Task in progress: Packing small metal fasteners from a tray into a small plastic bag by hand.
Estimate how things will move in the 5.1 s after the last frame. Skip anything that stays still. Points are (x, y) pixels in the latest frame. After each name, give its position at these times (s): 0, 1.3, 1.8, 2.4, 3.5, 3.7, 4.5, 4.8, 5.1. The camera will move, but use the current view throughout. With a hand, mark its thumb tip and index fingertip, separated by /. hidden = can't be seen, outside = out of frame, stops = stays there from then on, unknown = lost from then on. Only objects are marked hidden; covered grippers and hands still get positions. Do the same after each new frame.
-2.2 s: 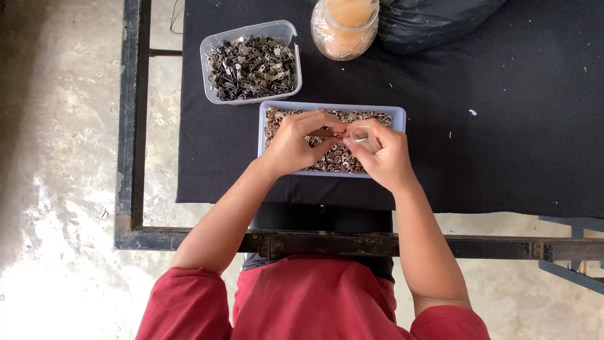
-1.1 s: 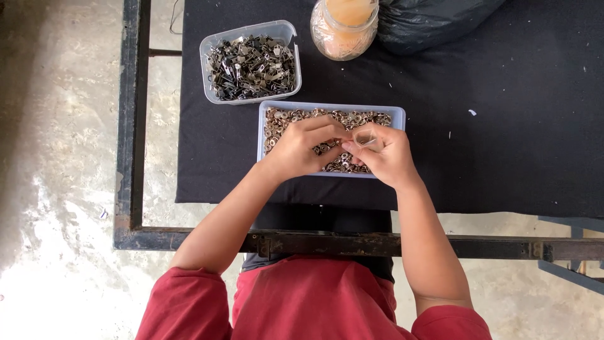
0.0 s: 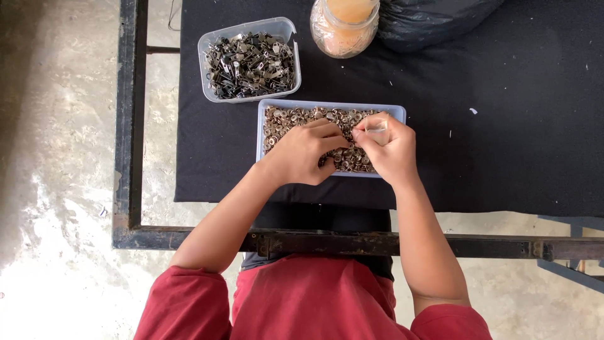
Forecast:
small clear plastic bag: (377, 131) (363, 140) (366, 136) (369, 137) (352, 138) (353, 133) (326, 106) (322, 112) (308, 111)
left hand: (330, 157)/(344, 150) (340, 142)/(345, 136) (340, 141)/(343, 135) (342, 146)/(344, 137) (344, 135)/(347, 133) (346, 139)/(352, 129) (330, 115)/(334, 102) (328, 127)/(322, 116) (317, 122)/(314, 115)
right hand: (358, 136)/(358, 132) (346, 136)/(344, 140) (344, 137)/(347, 131) (344, 140)/(348, 134) (335, 144)/(346, 140) (338, 140)/(347, 132) (331, 152)/(341, 131) (364, 165)/(378, 134) (354, 141)/(364, 121)

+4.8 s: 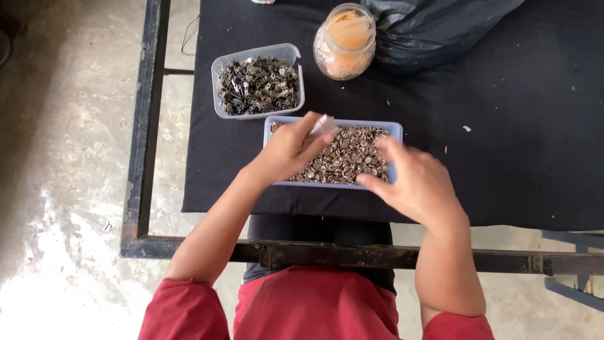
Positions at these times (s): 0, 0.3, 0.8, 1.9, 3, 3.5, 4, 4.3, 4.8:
small clear plastic bag: (323, 127) (309, 127) (293, 125) (303, 135) (305, 141) (305, 141) (310, 143) (312, 151) (312, 151)
small metal fastener: hidden hidden hidden hidden hidden hidden (342, 127) (324, 142) hidden
left hand: (328, 142)/(323, 131) (318, 137)/(315, 131) (302, 131)/(302, 131) (315, 143)/(309, 136) (316, 149)/(313, 136) (316, 149)/(313, 136) (320, 152)/(318, 137) (324, 160)/(321, 144) (323, 162)/(323, 142)
right hand: (362, 177)/(375, 149) (353, 155)/(362, 137) (311, 147)/(321, 129) (336, 146)/(327, 136) (333, 146)/(330, 142) (332, 143)/(330, 144) (344, 128)/(340, 126) (327, 143)/(325, 142) (324, 147)/(320, 147)

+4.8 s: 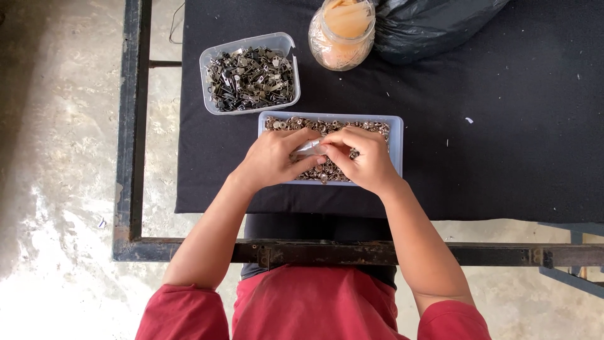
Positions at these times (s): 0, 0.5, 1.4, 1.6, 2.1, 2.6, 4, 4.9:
small clear plastic bag: (310, 148) (297, 127) (301, 132) stops
left hand: (322, 160)/(322, 139) (306, 139)/(306, 123) (312, 140)/(307, 130) (313, 142)/(307, 129) stops
right hand: (323, 145)/(319, 144) (319, 154)/(318, 148) (337, 138)/(328, 136) (335, 141)/(332, 136) (337, 141)/(326, 142) (337, 137)/(326, 133) (347, 142)/(340, 136) (328, 148)/(327, 140)

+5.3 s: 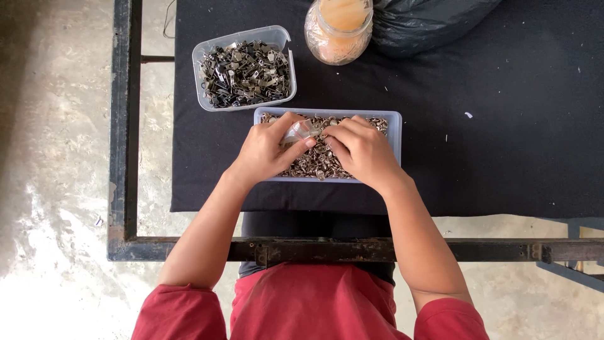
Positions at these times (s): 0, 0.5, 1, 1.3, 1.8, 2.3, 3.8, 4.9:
small clear plastic bag: (298, 131) (298, 132) (298, 132) (298, 132) (305, 148) (295, 128) (299, 133) (299, 136)
small metal fastener: hidden hidden (330, 139) (328, 137) (318, 144) hidden hidden hidden
left hand: (311, 142)/(306, 126) (312, 143)/(306, 128) (311, 143)/(305, 127) (311, 143)/(305, 127) (321, 157)/(315, 141) (305, 135)/(304, 124) (309, 140)/(307, 127) (313, 147)/(310, 132)
right hand: (329, 137)/(324, 135) (331, 140)/(332, 141) (332, 141)/(335, 142) (332, 139)/(331, 140) (320, 144)/(319, 143) (336, 138)/(334, 132) (339, 137)/(331, 122) (344, 132)/(337, 120)

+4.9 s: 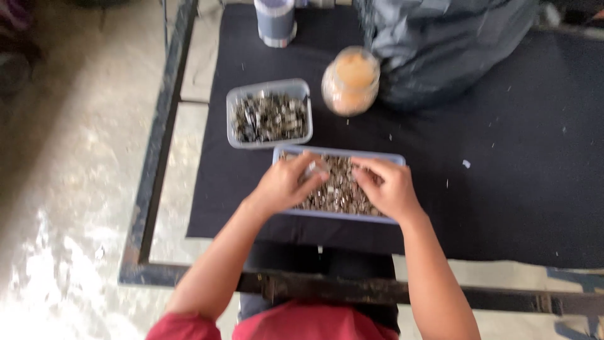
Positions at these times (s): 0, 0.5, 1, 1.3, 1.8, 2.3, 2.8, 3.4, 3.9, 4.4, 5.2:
small clear plastic bag: (313, 169) (314, 166) (315, 167) (314, 169) (315, 170) (326, 193) (326, 196) (323, 193) (321, 194) (323, 191) (322, 189)
left hand: (326, 179)/(323, 167) (325, 174)/(321, 165) (326, 178)/(321, 165) (327, 177)/(322, 165) (323, 177)/(321, 165) (333, 187)/(341, 185) (333, 189)/(343, 185) (332, 187)/(339, 185) (328, 186)/(340, 183) (335, 185)/(343, 181) (336, 184)/(345, 180)
right hand: (354, 169)/(348, 158) (364, 167)/(353, 156) (354, 171)/(347, 165) (352, 169)/(352, 161) (365, 177)/(355, 174) (343, 191)/(343, 151) (340, 195)/(351, 145) (340, 191)/(346, 166) (334, 190)/(336, 180) (339, 192)/(344, 164) (369, 180)/(359, 182)

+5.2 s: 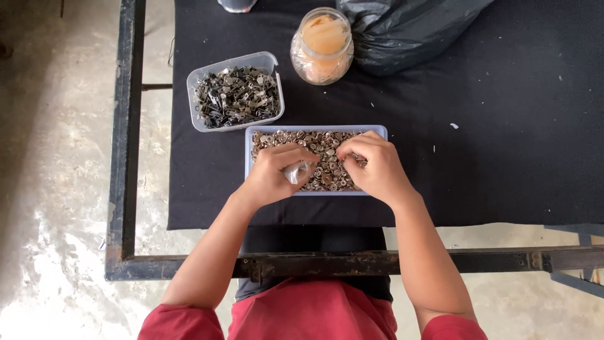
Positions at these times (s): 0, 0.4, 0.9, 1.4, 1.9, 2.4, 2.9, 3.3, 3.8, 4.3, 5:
small clear plastic bag: (296, 172) (299, 175) (303, 159) (308, 166) (290, 147) (292, 151) (290, 150) (291, 152) (297, 156) (298, 164) (298, 174)
small metal fastener: hidden (314, 165) (336, 141) (313, 161) hidden hidden hidden hidden hidden hidden hidden
small metal fastener: hidden hidden hidden hidden hidden hidden (333, 141) (328, 150) (326, 149) (324, 150) (313, 164)
left hand: (311, 165)/(320, 160) (308, 169)/(320, 164) (302, 170)/(316, 146) (315, 167)/(322, 156) (295, 150)/(306, 136) (294, 155)/(306, 146) (293, 154)/(304, 144) (296, 154)/(304, 146) (303, 161)/(305, 150) (308, 171)/(309, 153) (311, 169)/(315, 164)
right hand: (348, 156)/(338, 160) (317, 166)/(313, 161) (339, 144)/(338, 138) (316, 161)/(317, 161) (327, 151)/(329, 142) (317, 165)/(312, 159) (333, 147)/(336, 138) (330, 154)/(330, 147) (329, 153)/(327, 147) (328, 155)/(325, 148) (313, 169)/(311, 159)

